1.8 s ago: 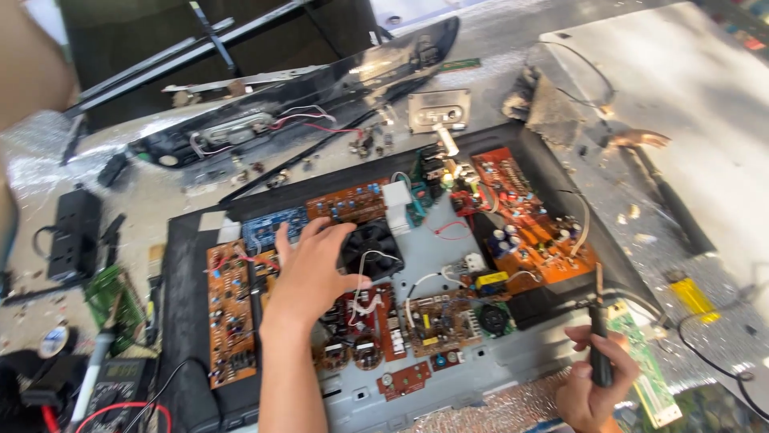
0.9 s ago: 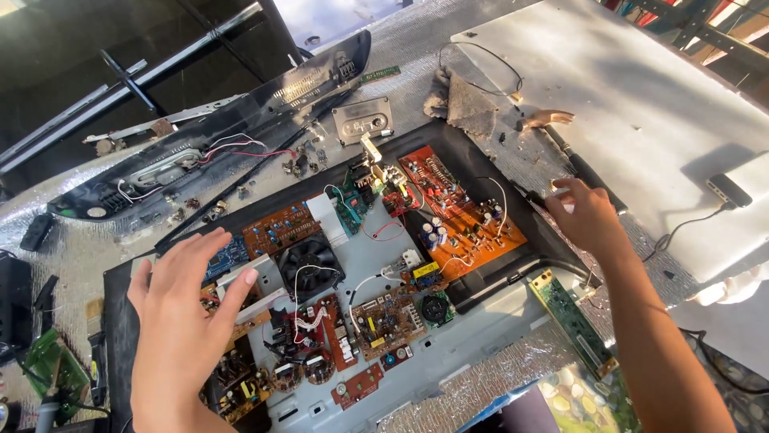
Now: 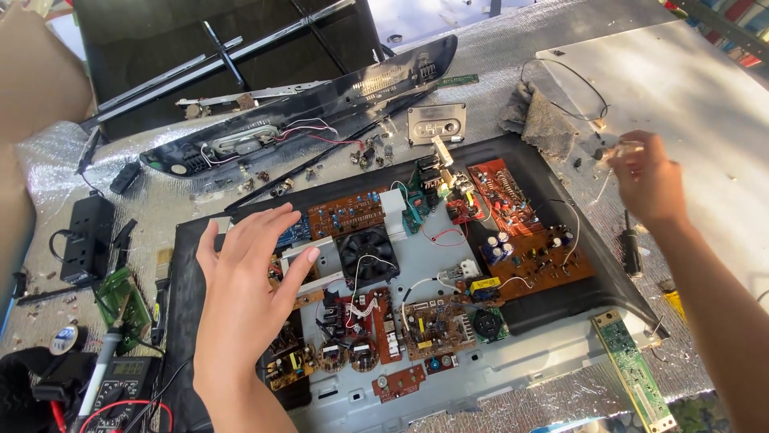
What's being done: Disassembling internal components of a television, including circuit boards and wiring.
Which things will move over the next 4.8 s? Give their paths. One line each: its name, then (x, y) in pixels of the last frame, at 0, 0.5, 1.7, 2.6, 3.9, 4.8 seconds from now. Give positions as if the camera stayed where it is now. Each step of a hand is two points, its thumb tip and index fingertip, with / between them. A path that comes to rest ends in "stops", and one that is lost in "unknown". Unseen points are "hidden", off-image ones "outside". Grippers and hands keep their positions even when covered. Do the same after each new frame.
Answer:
clear-handled tester screwdriver: (610, 166) (622, 151) (534, 204) hidden hidden outside
small black plastic cover: hidden hidden (458, 152) outside outside outside
left hand: (311, 254)/(301, 219) (315, 252)/(303, 216) (361, 277)/(338, 219) outside outside outside
right hand: (612, 161)/(624, 140) (632, 152)/(646, 136) (476, 180)/(489, 166) outside outside outside

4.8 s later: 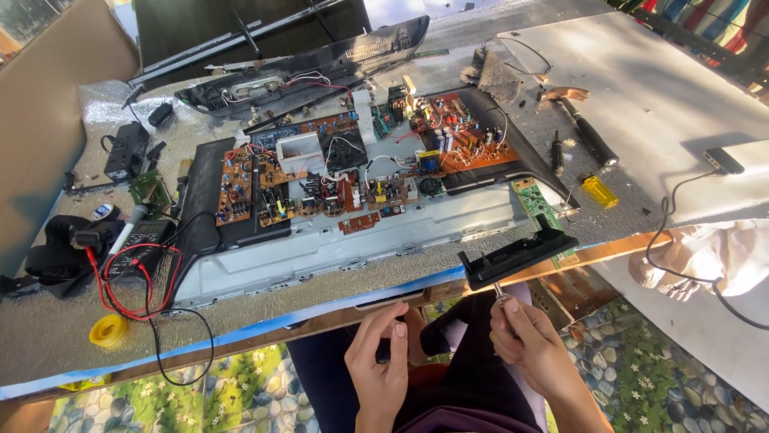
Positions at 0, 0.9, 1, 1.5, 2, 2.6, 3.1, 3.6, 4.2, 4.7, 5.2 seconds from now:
clear-handled tester screwdriver: (501, 300) (503, 295) (506, 290) (456, 317) (471, 321) (501, 307) (507, 315) (517, 318) (487, 307) hidden hidden
small black plastic cover: (518, 259) (512, 257) (520, 255) (455, 264) (437, 278) (472, 267) (490, 272) (521, 274) (485, 268) (489, 284) (491, 285)
left hand: (401, 325)/(405, 307) (434, 345)/(436, 328) (440, 344)/(442, 320) (459, 304)/(470, 277) (471, 325)/(468, 290) (469, 340)/(484, 334) (441, 343)/(451, 340) (448, 350)/(454, 348) stops
right hand: (509, 301)/(503, 333) (507, 305)/(480, 305) (505, 308)/(488, 289) (445, 351)/(458, 288) (463, 339)/(462, 310) (507, 322)/(491, 317) (508, 330)/(500, 314) (511, 329)/(506, 336) (479, 317)/(472, 327) (478, 315)/(474, 347) (484, 318)/(481, 352)

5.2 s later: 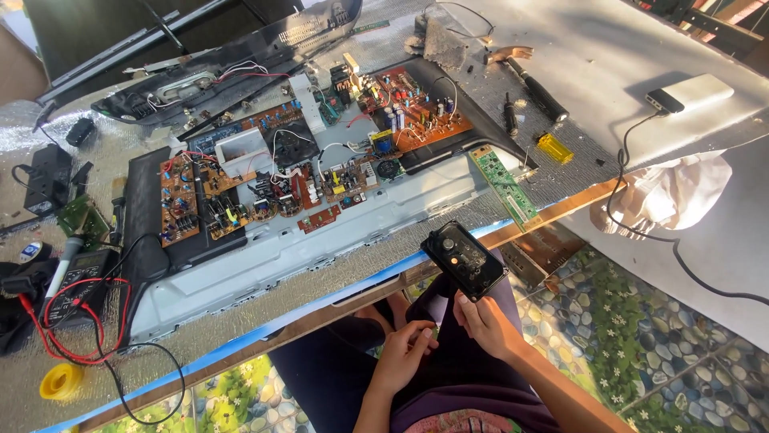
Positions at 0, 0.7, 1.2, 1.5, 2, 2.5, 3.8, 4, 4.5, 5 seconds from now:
clear-handled tester screwdriver: hidden hidden hidden hidden hidden (506, 279) (466, 315) (466, 309) (463, 312) (461, 327)
small black plastic cover: (463, 259) (465, 255) (467, 256) (466, 256) (465, 256) (485, 240) (387, 318) (392, 318) (402, 324) (410, 330)
left hand: (430, 330)/(437, 327) (430, 331)/(436, 327) (431, 331)/(437, 328) (431, 332)/(438, 328) (431, 331)/(437, 327) (423, 323)/(425, 304) (379, 330)/(368, 332) (382, 332)/(371, 330) (377, 337)/(375, 330) (396, 346)/(391, 328)
right hand: (460, 293)/(462, 327) (469, 294)/(477, 326) (471, 291)/(476, 320) (470, 290)/(476, 319) (468, 291)/(476, 320) (505, 281)/(493, 318) (472, 326)/(480, 322) (478, 322)/(480, 313) (475, 326)/(473, 315) (463, 340)/(468, 329)

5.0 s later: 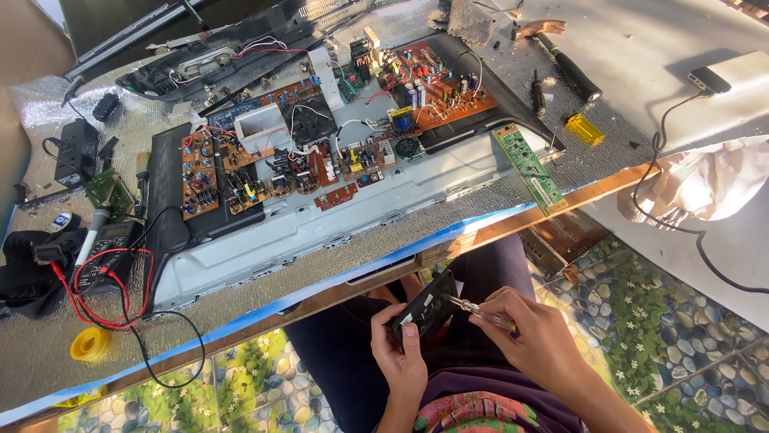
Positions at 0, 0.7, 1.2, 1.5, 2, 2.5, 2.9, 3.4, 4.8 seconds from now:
clear-handled tester screwdriver: (476, 310) (478, 308) (473, 313) (491, 314) (466, 333) (459, 336) (609, 248) (570, 258) (497, 324)
small black plastic cover: (423, 310) (428, 316) (424, 310) (388, 308) (430, 318) (436, 318) (418, 324) (426, 325) (470, 381)
left hand: (409, 325)/(404, 308) (420, 338)/(413, 323) (411, 322)/(404, 327) (376, 323)/(369, 330) (415, 342)/(411, 343) (435, 347)/(420, 347) (406, 347)/(397, 347) (412, 344)/(402, 338) (490, 325)/(496, 318)
right hand: (477, 323)/(483, 313) (482, 324)/(499, 318) (472, 326)/(485, 321) (525, 317)/(526, 324) (471, 349)/(471, 333) (465, 353)/(470, 338) (628, 281)/(620, 258) (574, 292)/(574, 270) (515, 340)/(512, 328)

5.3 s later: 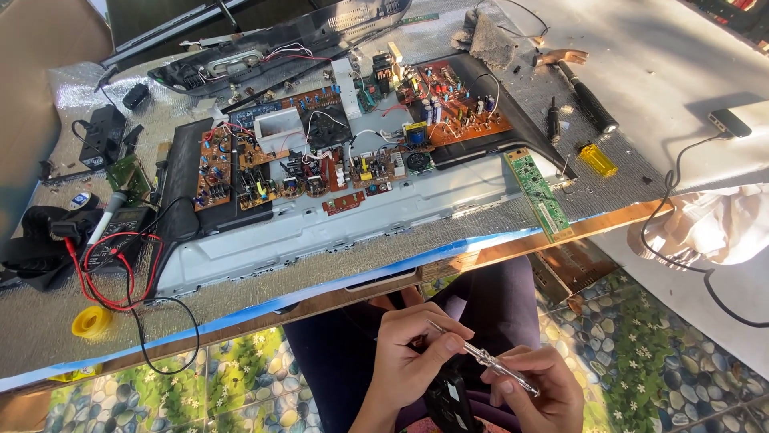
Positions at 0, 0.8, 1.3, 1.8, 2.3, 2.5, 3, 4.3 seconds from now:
clear-handled tester screwdriver: (483, 356) (481, 359) (485, 353) (484, 350) (490, 353) (497, 349) (487, 340) (497, 268)
small black plastic cover: (449, 402) (449, 402) (449, 402) (449, 402) (449, 402) (449, 402) (449, 402) (436, 249)
left hand: (463, 335)/(471, 339) (464, 339)/(472, 355) (472, 331)/(457, 367) (475, 327)/(451, 358) (456, 321)/(481, 354) (487, 336)/(489, 339) (476, 318)/(482, 341) (373, 172)/(412, 184)
right hand: (502, 375)/(503, 369) (499, 377)/(505, 374) (501, 375)/(509, 372) (494, 374)/(507, 371) (510, 368)/(508, 374) (517, 366)/(514, 370) (499, 366)/(512, 368) (503, 275)/(473, 276)

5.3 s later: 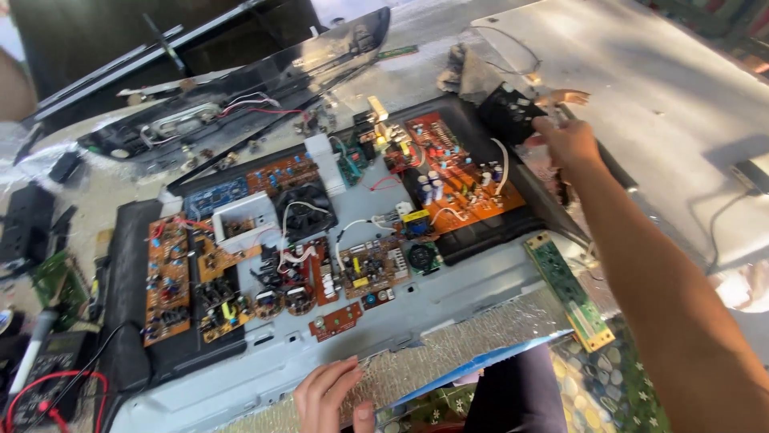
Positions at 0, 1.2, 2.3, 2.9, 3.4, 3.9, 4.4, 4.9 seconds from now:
clear-handled tester screwdriver: (559, 117) (455, 109) (447, 104) (447, 99) (451, 97) (451, 101) (452, 104) (417, 88)
small black plastic cover: (511, 115) hidden hidden hidden hidden hidden hidden (519, 100)
left hand: (365, 394)/(362, 367) (422, 211)/(432, 179) (427, 210)/(436, 180) stops
right hand: (538, 121)/(550, 134) (451, 97)/(463, 70) (438, 81)/(457, 87) (452, 74)/(449, 79) (455, 78)/(448, 65) (450, 78)/(459, 78) (458, 89)/(450, 82) (426, 70)/(417, 60)

